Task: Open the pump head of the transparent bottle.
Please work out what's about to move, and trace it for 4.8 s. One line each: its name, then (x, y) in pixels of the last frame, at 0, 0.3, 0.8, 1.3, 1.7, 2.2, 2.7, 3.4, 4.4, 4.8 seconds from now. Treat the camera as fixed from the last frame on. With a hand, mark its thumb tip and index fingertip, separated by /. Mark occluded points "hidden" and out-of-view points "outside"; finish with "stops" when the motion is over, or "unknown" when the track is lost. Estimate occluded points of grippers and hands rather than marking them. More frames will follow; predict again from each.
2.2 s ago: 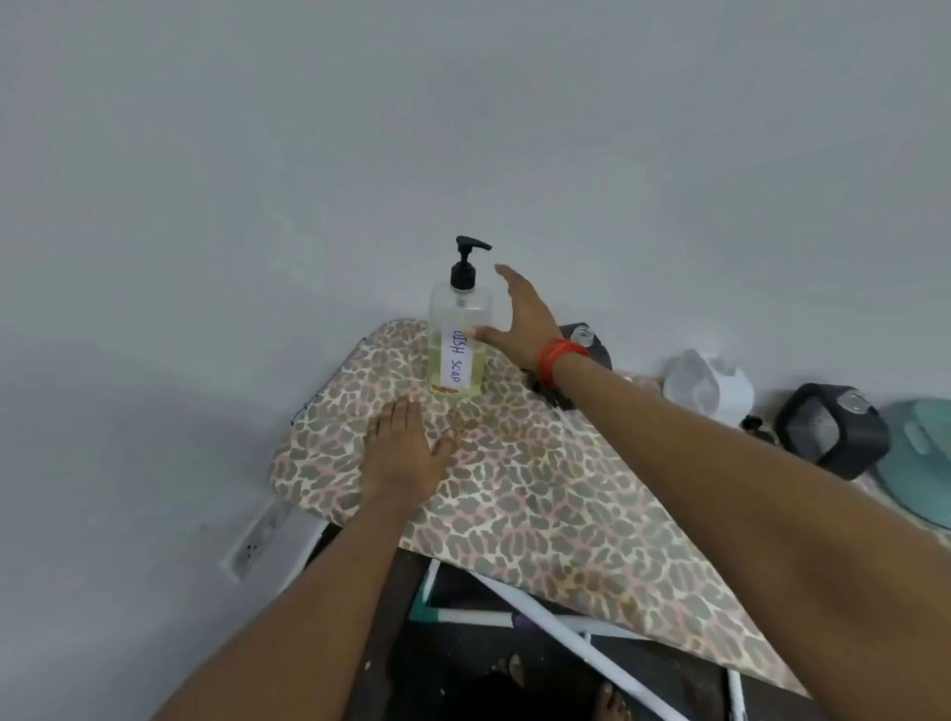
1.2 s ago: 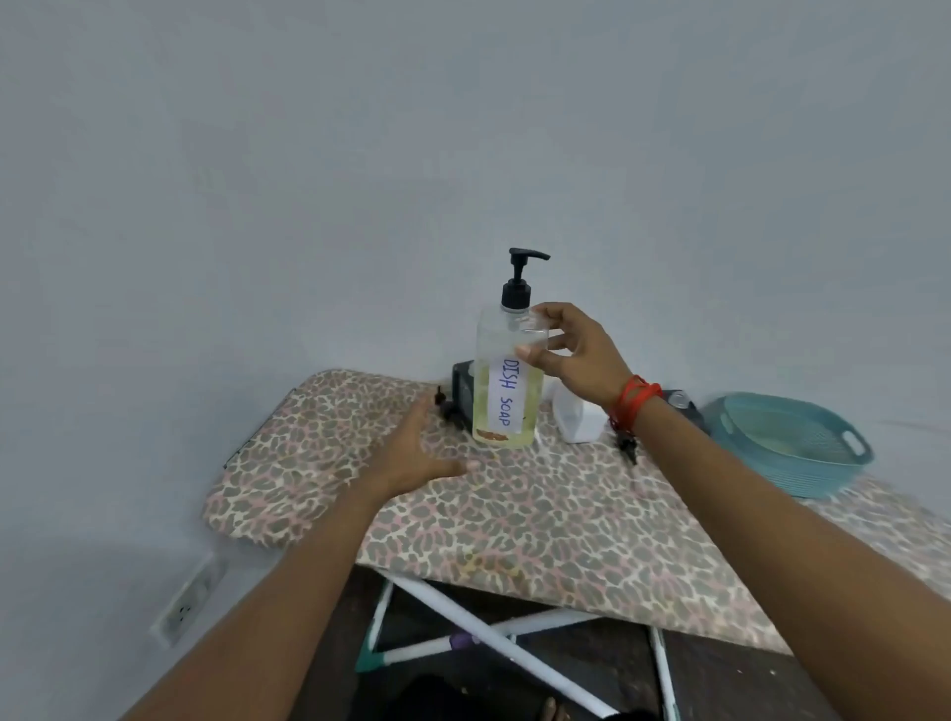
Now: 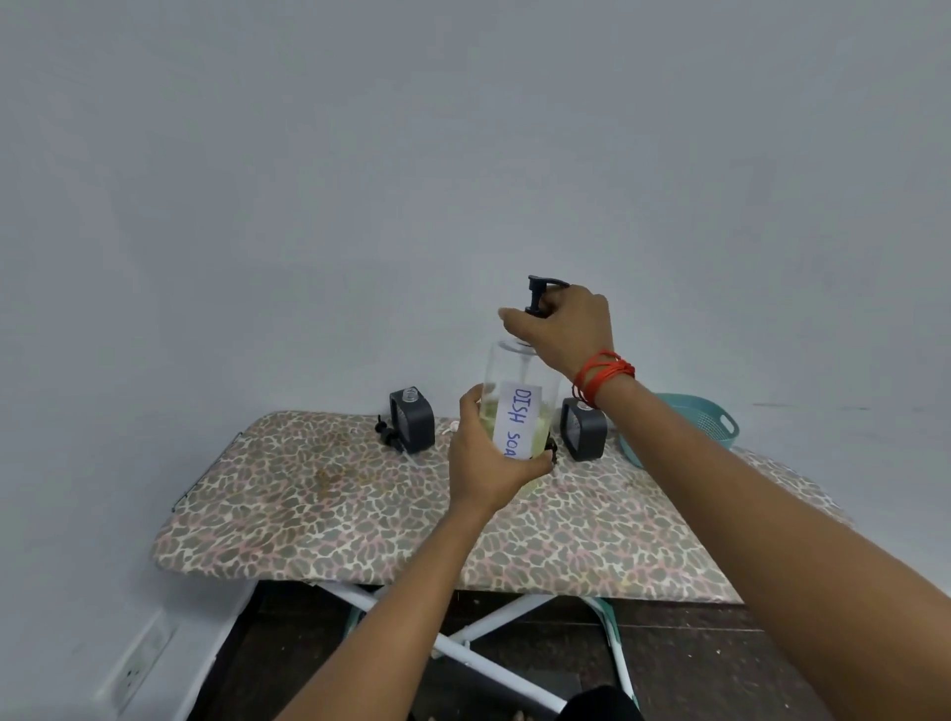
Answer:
transparent dish soap bottle: (519, 407) (513, 417) (498, 401) (492, 401) (482, 411) (476, 421) (463, 450) (458, 472) (618, 481) (625, 474)
black pump head with long tube: (538, 303) (518, 314) (509, 298) (510, 303) (498, 316) (505, 319) (503, 297) (519, 265) (680, 464) (667, 483)
left hand: (552, 460)/(493, 393) (539, 471)/(496, 402) (531, 449)/(474, 398) (527, 448)/(469, 394) (516, 455)/(461, 404) (504, 472)/(452, 419) (487, 505)/(441, 452) (485, 522)/(443, 476) (631, 536)/(595, 490) (640, 527)/(604, 483)
right hand: (507, 312)/(539, 334) (525, 324)/(524, 319) (485, 312)/(500, 309) (494, 319)/(523, 286) (487, 331)/(517, 296) (481, 331)/(494, 328) (489, 312)/(497, 301) (504, 282)/(521, 272) (680, 483)/(686, 468) (664, 502)/(667, 483)

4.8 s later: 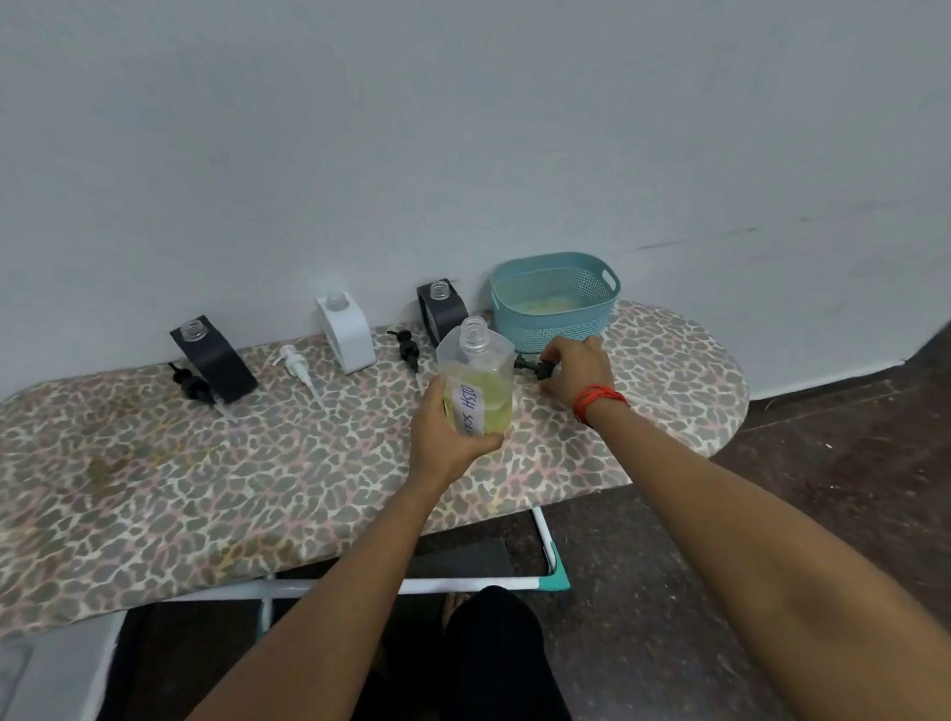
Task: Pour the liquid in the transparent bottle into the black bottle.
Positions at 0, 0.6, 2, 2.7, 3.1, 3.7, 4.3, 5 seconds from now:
transparent dish soap bottle: (475, 384) (476, 379) (476, 379) (476, 379) (476, 379) (471, 393) (431, 376) (394, 379)
black square bottle: (214, 360) (214, 360) (211, 359) (311, 413) (310, 413) (321, 418) (324, 425) (339, 424)
left hand: (506, 438)/(464, 392) (465, 450)/(423, 391) (299, 473)/(283, 439) (297, 479)/(269, 443) (340, 447)/(246, 403) (353, 459)/(293, 406) (347, 464)/(285, 411) (351, 470)/(288, 405)
right hand: (543, 389)/(544, 367) (528, 307)/(527, 326) (189, 360)/(217, 351) (310, 423)/(316, 382) (343, 357)/(360, 330) (438, 380)/(487, 335) (399, 399)/(416, 333) (391, 414)/(367, 345)

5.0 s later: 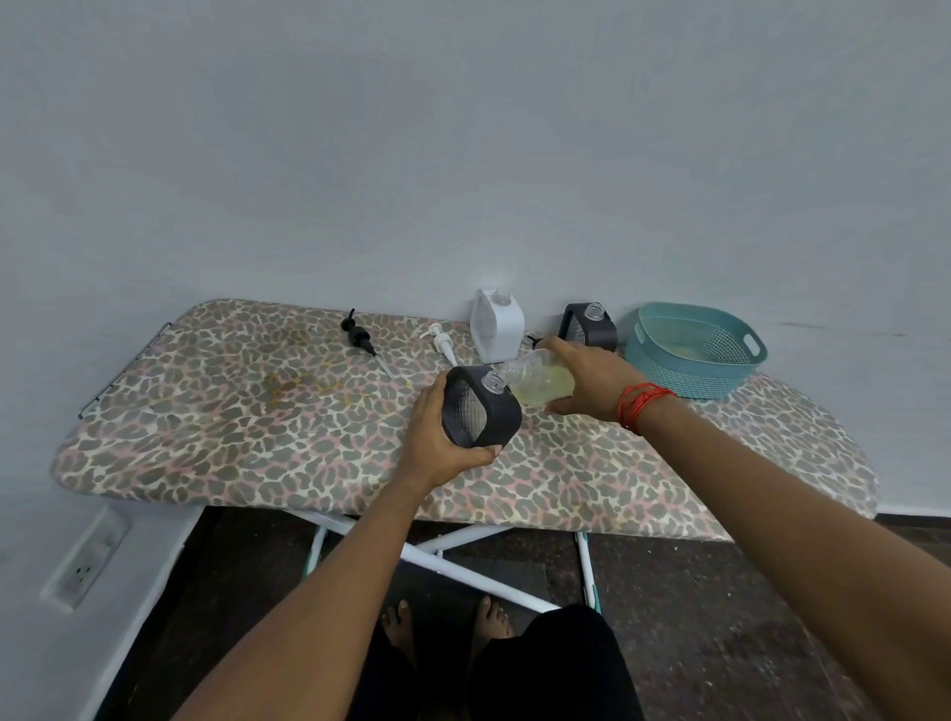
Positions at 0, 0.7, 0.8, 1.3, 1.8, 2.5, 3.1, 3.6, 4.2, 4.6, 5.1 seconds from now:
right hand: (548, 409)/(540, 342) (551, 396)/(532, 341) (553, 396)/(533, 343) (553, 391)/(533, 342) (555, 391)/(535, 342) stops

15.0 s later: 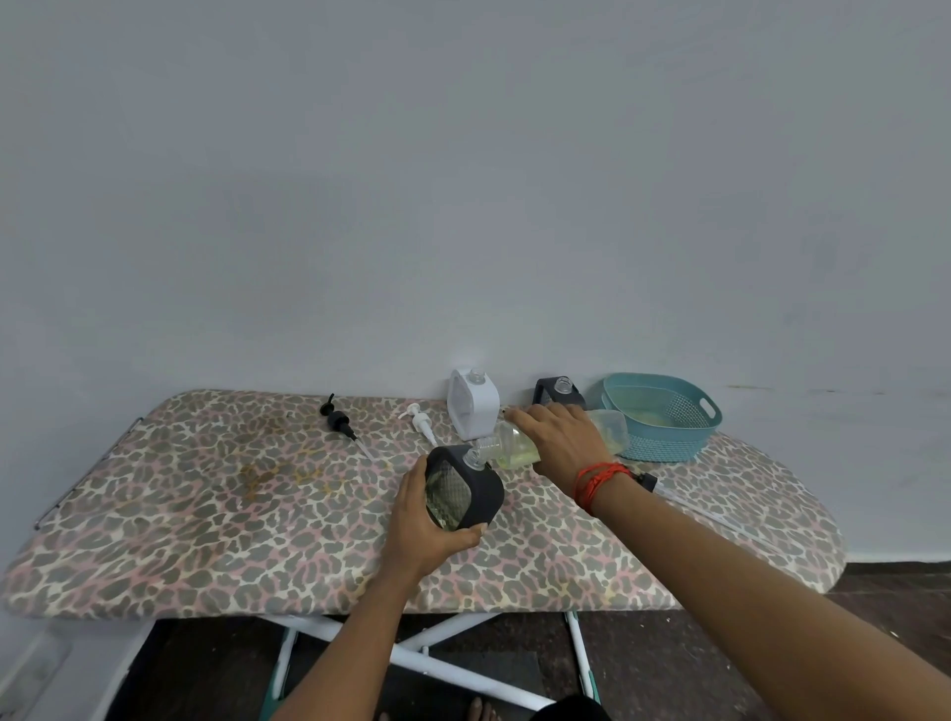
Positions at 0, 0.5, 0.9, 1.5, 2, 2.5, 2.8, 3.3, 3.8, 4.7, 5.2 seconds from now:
transparent dish soap bottle: (547, 439) (548, 438) (548, 439) (547, 440) (548, 439) (548, 439) (548, 439) (548, 438) (549, 437) (542, 444) (579, 478)
right hand: (544, 463)/(513, 419) (545, 464)/(513, 419) (544, 462)/(513, 419) (546, 466)/(515, 423) (546, 462)/(513, 420) (548, 461)/(514, 419) (550, 460)/(514, 419) (552, 458)/(515, 420) (548, 458)/(512, 418) (522, 468)/(525, 415) (557, 470)/(598, 439)

